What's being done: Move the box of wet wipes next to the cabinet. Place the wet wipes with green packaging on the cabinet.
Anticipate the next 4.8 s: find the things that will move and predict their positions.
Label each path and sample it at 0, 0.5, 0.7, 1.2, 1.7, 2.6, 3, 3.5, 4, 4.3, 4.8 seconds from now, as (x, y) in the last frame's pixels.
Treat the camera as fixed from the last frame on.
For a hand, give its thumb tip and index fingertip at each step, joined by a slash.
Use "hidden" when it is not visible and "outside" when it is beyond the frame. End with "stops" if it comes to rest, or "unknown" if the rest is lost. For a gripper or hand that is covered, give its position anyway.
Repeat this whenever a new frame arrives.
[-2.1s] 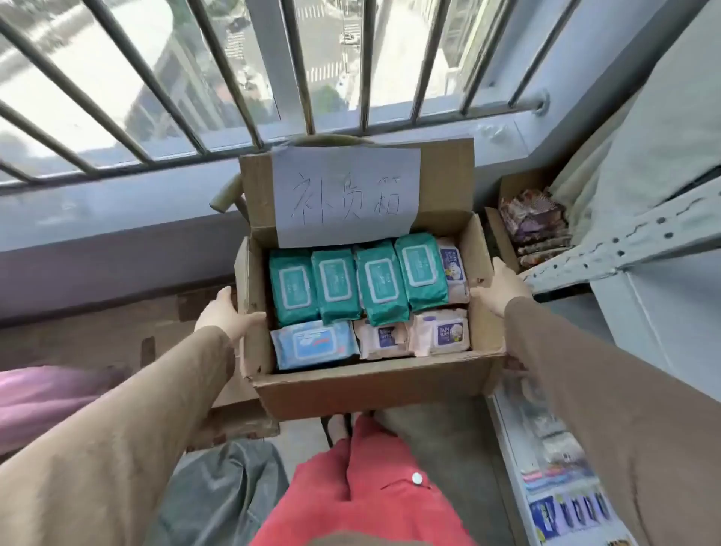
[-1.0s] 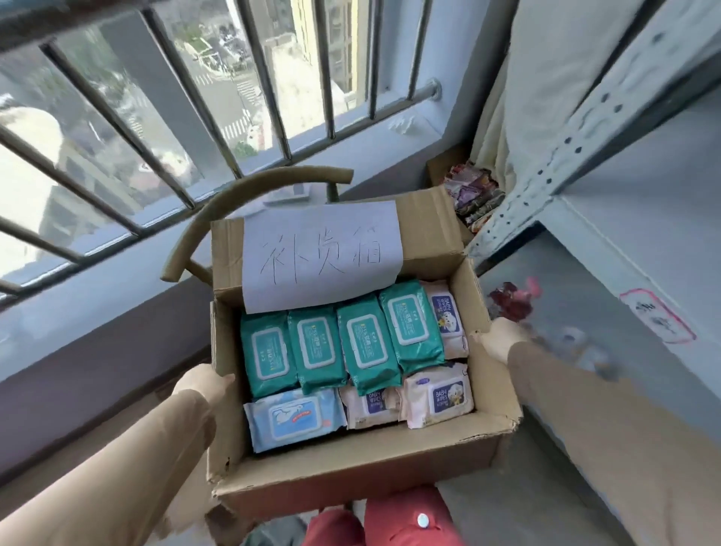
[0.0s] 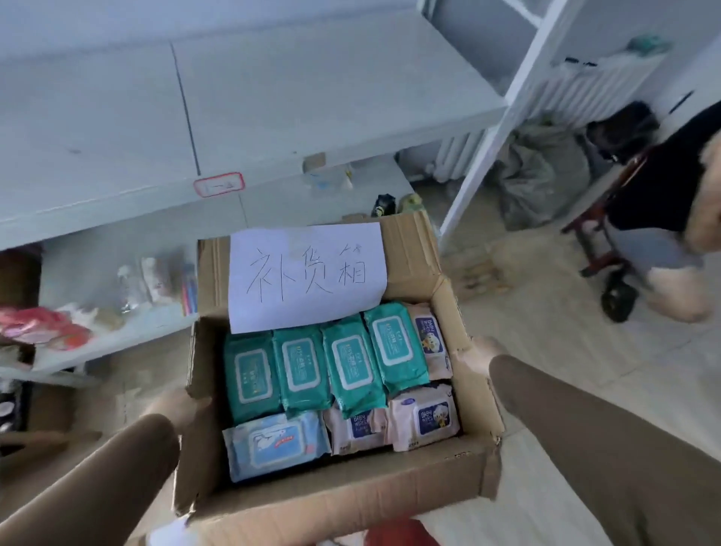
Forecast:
cardboard box with paper label: (340, 388) (461, 313) (479, 289) (492, 271) (478, 265) stops
green wet wipes pack: (252, 376) (252, 376) (252, 376) (252, 376) (252, 376) (422, 274) (423, 281) (445, 263) (420, 242) (296, 236) (33, 157)
green wet wipes pack: (302, 367) (302, 367) (302, 367) (302, 367) (302, 367) (302, 367) (465, 246) (491, 229) (507, 167) (411, 125) (121, 36)
left hand: (208, 400)/(197, 406) (370, 297)/(361, 306) (401, 281)/(393, 290) (434, 274)/(429, 282) (429, 276)/(429, 282) (438, 266)/(440, 254) (430, 261)/(434, 260) (436, 253)/(444, 249) (427, 243)/(413, 237) (301, 239)/(281, 228) (17, 151)/outside
right hand: (454, 351)/(468, 352) (564, 294)/(576, 304) (568, 271)/(583, 285) (547, 236)/(555, 240) (529, 235)/(538, 237) (473, 266)/(471, 258) (453, 267)/(467, 262) (479, 251)/(482, 248) (484, 203)/(485, 190) (392, 163)/(392, 146) (161, 74)/(169, 62)

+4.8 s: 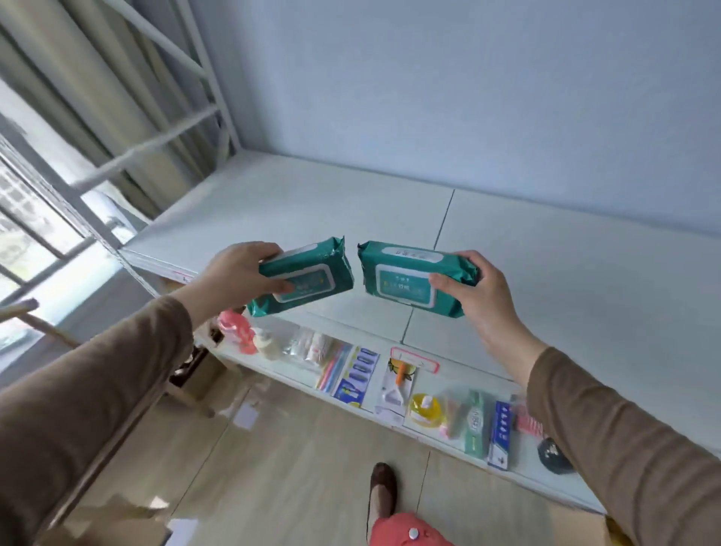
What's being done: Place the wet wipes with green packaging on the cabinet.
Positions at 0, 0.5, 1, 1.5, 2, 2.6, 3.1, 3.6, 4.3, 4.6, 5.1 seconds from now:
green wet wipes pack: (300, 278) (241, 177) (251, 148) (264, 144) (264, 143) stops
green wet wipes pack: (417, 278) (325, 158) (297, 147) (304, 144) (309, 147) stops
left hand: (289, 287)/(285, 269) (233, 177)/(228, 170) (243, 146)/(243, 139) (257, 143)/(259, 127) (263, 144)/(263, 126) (338, 195)/(345, 180) (529, 414)/(554, 394) outside outside outside outside
right hand: (430, 277)/(444, 266) (337, 156)/(346, 152) (311, 148)/(317, 144) (312, 148)/(332, 149) (315, 161)/(336, 156) (383, 222)/(396, 211) (586, 464)/(598, 445) outside outside outside outside

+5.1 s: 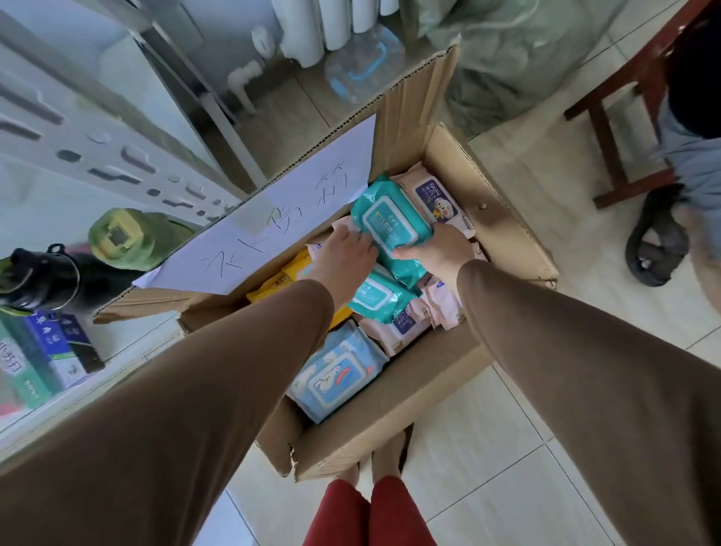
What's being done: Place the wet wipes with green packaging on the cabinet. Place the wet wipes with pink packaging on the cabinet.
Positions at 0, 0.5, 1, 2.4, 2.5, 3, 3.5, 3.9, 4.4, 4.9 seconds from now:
green wet wipes pack: (372, 290) (278, 369) outside hidden hidden hidden hidden hidden hidden hidden
green wet wipes pack: (392, 226) (350, 321) hidden hidden hidden hidden hidden hidden hidden hidden
left hand: (350, 273)/(363, 252) (255, 403)/(244, 359) unknown
right hand: (390, 253)/(411, 241) (359, 354)/(386, 331) unknown

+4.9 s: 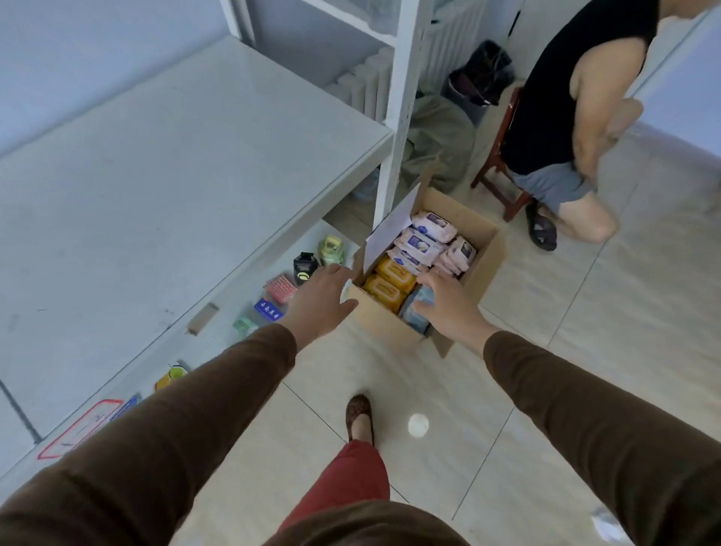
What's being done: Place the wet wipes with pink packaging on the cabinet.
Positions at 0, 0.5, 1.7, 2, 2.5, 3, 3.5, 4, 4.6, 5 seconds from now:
pink baby wipes pack: (435, 226) (435, 226) (430, 222) (428, 227) (443, 227) (402, 265) (87, 294) outside outside outside
pink baby wipes pack: (419, 244) (419, 244) (425, 245) (425, 246) (422, 262) (353, 324) outside outside outside outside
left hand: (357, 300)/(355, 275) (424, 250)/(422, 237) (416, 242)/(418, 236) (416, 254)/(421, 246) (417, 268)/(411, 260) (352, 339)/(331, 320) (6, 433)/outside outside outside outside
right hand: (412, 301)/(417, 281) (463, 241)/(460, 235) (428, 230)/(446, 229) (428, 231)/(446, 228) (448, 239)/(460, 234) (406, 263)/(411, 259) (132, 268)/(134, 260) outside outside outside

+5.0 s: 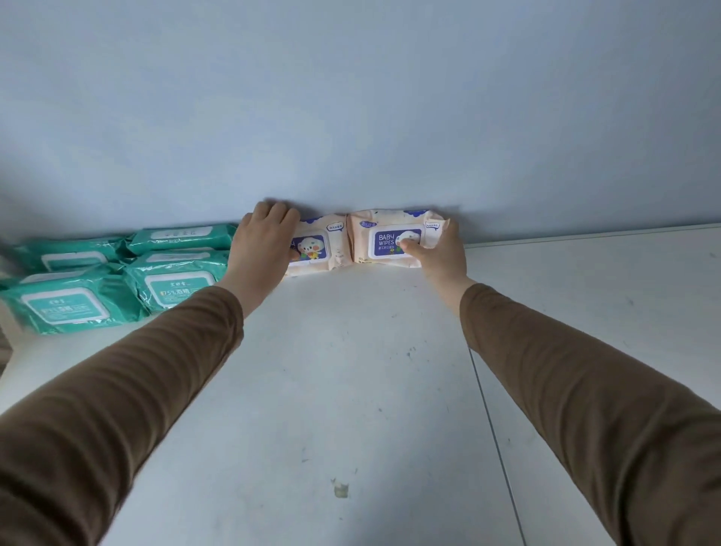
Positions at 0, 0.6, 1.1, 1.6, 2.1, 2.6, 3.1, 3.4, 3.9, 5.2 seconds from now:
pink baby wipes pack: outside outside outside outside outside outside outside outside outside (379, 358)
pink baby wipes pack: outside outside outside outside outside outside outside outside outside (502, 321)
left hand: (287, 256)/(287, 231) (435, 315)/(432, 284) outside outside outside outside outside/(720, 509) outside outside (375, 368)/(353, 355)
right hand: (400, 242)/(428, 227) (535, 341)/(553, 312) outside outside outside outside outside outside outside (534, 326)/(543, 312)

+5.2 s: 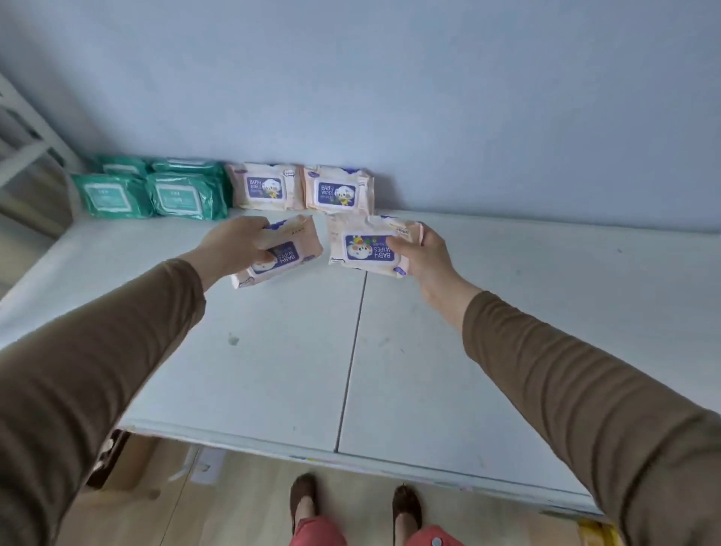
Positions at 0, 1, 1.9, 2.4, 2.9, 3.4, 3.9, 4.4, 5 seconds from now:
pink baby wipes pack: (277, 251) (268, 196) hidden hidden hidden hidden hidden hidden (340, 374)
pink baby wipes pack: (375, 245) (340, 205) hidden hidden hidden hidden hidden hidden (435, 355)
pink baby wipes pack: outside outside outside outside outside outside outside outside (464, 544)
left hand: (275, 259)/(259, 245) (261, 202)/(262, 177) outside/(691, 519) outside outside outside outside outside outside
right hand: (389, 246)/(394, 234) (344, 213)/(373, 205) outside outside outside outside outside outside outside

